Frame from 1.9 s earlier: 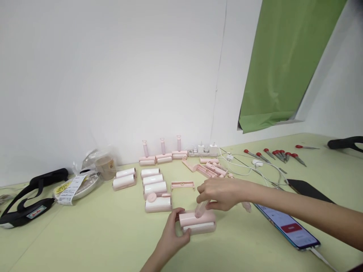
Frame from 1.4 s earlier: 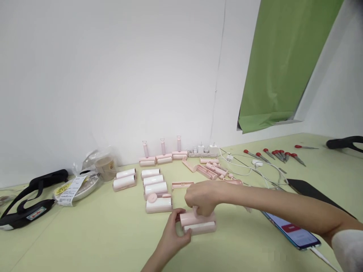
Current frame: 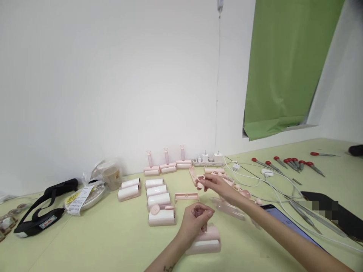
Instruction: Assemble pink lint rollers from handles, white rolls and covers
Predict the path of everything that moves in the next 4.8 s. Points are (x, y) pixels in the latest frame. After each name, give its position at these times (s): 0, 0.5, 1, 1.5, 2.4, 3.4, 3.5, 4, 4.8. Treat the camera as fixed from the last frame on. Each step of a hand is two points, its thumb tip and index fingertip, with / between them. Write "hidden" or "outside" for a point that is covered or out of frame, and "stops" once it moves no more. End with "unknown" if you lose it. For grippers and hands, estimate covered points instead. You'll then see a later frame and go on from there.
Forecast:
pink lint roller head: (204, 240) (204, 241) (206, 244) (204, 238) (160, 168) (153, 174) stops
translucent pink handle: (199, 214) (200, 218) (201, 223) (180, 189) (160, 156) (151, 164) stops
pink handle plug with loop: (200, 184) (198, 203) (199, 204) (198, 205) (160, 147) (150, 156) stops
white lint roll: (162, 217) (162, 217) (162, 217) (162, 217) (161, 219) (169, 218) (177, 219) (187, 208) (198, 195)
translucent roller cover: (162, 223) (162, 223) (162, 223) (162, 223) (162, 225) (169, 223) (177, 221) (185, 205) (183, 218)
round pink end cap: (155, 209) (155, 209) (155, 209) (155, 209) (154, 212) (169, 214) hidden hidden hidden
left hand: (211, 209)/(212, 213) (201, 211)/(206, 221) (185, 201)/(205, 220) (195, 204)/(200, 212) (154, 219)/(148, 206) (168, 224)/(161, 212) (175, 218)/(168, 209) (187, 188)/(178, 193) (182, 209)/(175, 196)
right hand: (200, 181)/(198, 187) (199, 204)/(196, 208) (193, 208)/(191, 209) (191, 208)/(181, 204) (157, 150)/(157, 149) (175, 224)/(170, 203) (176, 209)/(172, 199) (190, 198)/(184, 207) (200, 186)/(195, 190)

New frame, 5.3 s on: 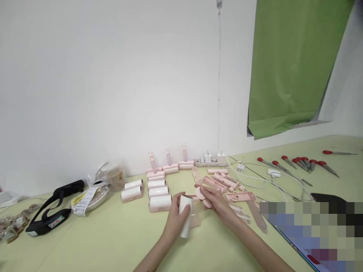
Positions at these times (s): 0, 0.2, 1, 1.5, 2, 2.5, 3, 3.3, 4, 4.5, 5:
white lint roll: (185, 216) (190, 212) (190, 207) (181, 206) (186, 211) (182, 205) (167, 201) (173, 201) (180, 205) (183, 212) (185, 230)
round pink end cap: (200, 193) (195, 204) (195, 198) (176, 193) hidden hidden hidden hidden hidden hidden hidden
round pink end cap: (208, 202) (205, 203) (196, 203) (190, 203) (183, 206) (177, 208) (172, 210) (179, 210) (188, 219) (190, 232) hidden
pink roller frame: (189, 197) (189, 197) (189, 197) (189, 197) (189, 197) (189, 197) (186, 195) (184, 199) (186, 200) (190, 209) (196, 236)
left hand: (188, 204)/(184, 194) (194, 218)/(186, 193) (191, 213)/(195, 194) (174, 193)/(182, 197) (182, 192)/(190, 199) (178, 190)/(185, 198) (161, 188)/(167, 192) (166, 187)/(174, 189) (170, 189)/(179, 191) (187, 195)/(182, 191) (204, 243)/(198, 212)
right hand: (200, 190)/(195, 189) (194, 197)/(190, 200) (195, 194)/(194, 187) (195, 206)/(192, 197) (188, 217)/(179, 201) (182, 224)/(174, 209) (186, 193)/(188, 192) (182, 190)/(181, 195) (185, 194)/(185, 196) (189, 201)/(186, 199) (203, 227)/(202, 217)

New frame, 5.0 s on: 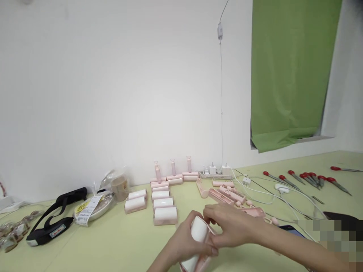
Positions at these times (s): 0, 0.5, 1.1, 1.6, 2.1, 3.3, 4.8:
white lint roll: (194, 243) (199, 256) (198, 233) (199, 232) (199, 249) (206, 260) (209, 256)
translucent roller cover: (196, 237) (196, 237) (198, 244) (201, 251) (201, 256) (208, 266) (210, 262)
pink roller frame: (206, 251) (210, 271) (207, 232) (199, 221) (197, 238) (204, 248) (209, 243)
translucent pink handle: (237, 221) (237, 221) (237, 221) (237, 221) (237, 221) (207, 235) (202, 217)
left hand: (215, 258)/(207, 225) outside/(214, 234) (205, 226)/(201, 211) (194, 255)/(184, 222) (196, 257)/(188, 227) (199, 254)/(198, 247) (215, 209)/(213, 217)
right hand: (213, 241)/(211, 230) (225, 246)/(222, 245) (208, 226)/(200, 217) (201, 222)/(195, 214) (198, 234)/(194, 225) (215, 237)/(210, 237) (222, 186)/(223, 185)

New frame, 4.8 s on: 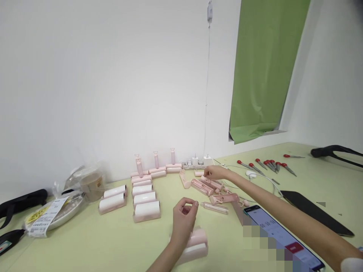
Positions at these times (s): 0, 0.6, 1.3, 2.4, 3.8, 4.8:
white lint roll: (192, 251) (191, 253) (190, 254) (191, 254) hidden outside
translucent roller cover: (192, 256) (192, 258) (191, 260) (191, 261) hidden outside
pink roller frame: (193, 238) (194, 240) (192, 242) (193, 243) hidden (201, 266)
translucent pink handle: (186, 212) (187, 218) (187, 218) (189, 228) hidden hidden
pink handle plug with loop: (206, 175) (195, 187) (187, 209) (186, 207) (190, 219) (189, 216)
left hand: (199, 201)/(197, 210) (200, 210)/(193, 224) (197, 221)/(196, 228) (198, 222)/(193, 225) unknown
right hand: (204, 177)/(204, 176) (197, 185)/(192, 187) (184, 213)/(184, 213) (176, 206)/(168, 213) (181, 225)/(174, 240) (190, 230)/(183, 216)

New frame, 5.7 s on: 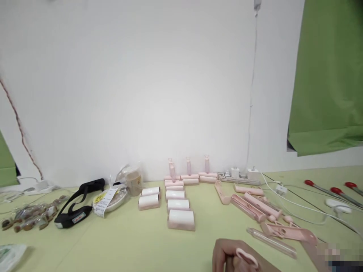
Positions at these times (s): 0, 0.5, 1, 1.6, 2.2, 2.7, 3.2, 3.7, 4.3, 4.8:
white lint roll: hidden hidden outside outside hidden hidden (213, 202) (191, 187) stops
translucent roller cover: hidden hidden hidden outside hidden hidden (214, 208) (192, 190) stops
pink roller frame: hidden hidden hidden outside hidden hidden (212, 197) (191, 183) stops
translucent pink handle: hidden hidden hidden hidden hidden hidden (212, 185) (192, 174) stops
pink handle plug with loop: (247, 258) (243, 253) (240, 248) (255, 268) (232, 260) (233, 263) (212, 171) (192, 166) (192, 163) (192, 163)
white lint roll: (181, 218) (181, 218) (181, 218) (181, 218) (181, 218) (181, 218) (181, 218) (182, 218) (202, 242) (217, 241)
translucent roller cover: (181, 226) (181, 226) (181, 226) (181, 226) (181, 226) (181, 226) (181, 226) (181, 229) (204, 254) (204, 237)

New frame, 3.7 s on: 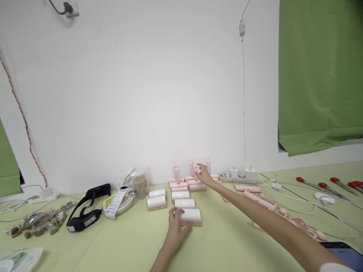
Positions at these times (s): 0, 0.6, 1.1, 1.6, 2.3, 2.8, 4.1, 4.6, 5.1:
white lint roll: (190, 215) (211, 234) (224, 232) (236, 220) (229, 232) (227, 243) (218, 219) (208, 226) (197, 212)
translucent roller cover: (191, 223) (213, 237) (212, 219) (209, 235) (217, 240) stops
round pink end cap: hidden hidden hidden (229, 213) (210, 216) (215, 217) hidden hidden (189, 197)
round pink end cap: hidden hidden (217, 242) (227, 226) (221, 244) (223, 260) (228, 217) (209, 240) (204, 227)
pink roller frame: (224, 191) (224, 191) (224, 191) (224, 191) (224, 191) (224, 191) (224, 191) (224, 191) (218, 186)
left hand: (188, 225)/(183, 212) (210, 211)/(203, 211) (213, 198)/(204, 198) (196, 234)/(193, 224) (212, 210)/(208, 212) (223, 221)/(225, 214) (204, 207)/(207, 215) (204, 206)/(209, 212) (190, 197)/(190, 197)
right hand: (192, 173)/(191, 170) (216, 216)/(209, 223) (223, 217)/(213, 225) (229, 213)/(227, 211) (222, 225)/(216, 227) (220, 238)/(218, 245) (227, 213)/(224, 210) (215, 219)/(204, 213) (215, 185)/(215, 183)

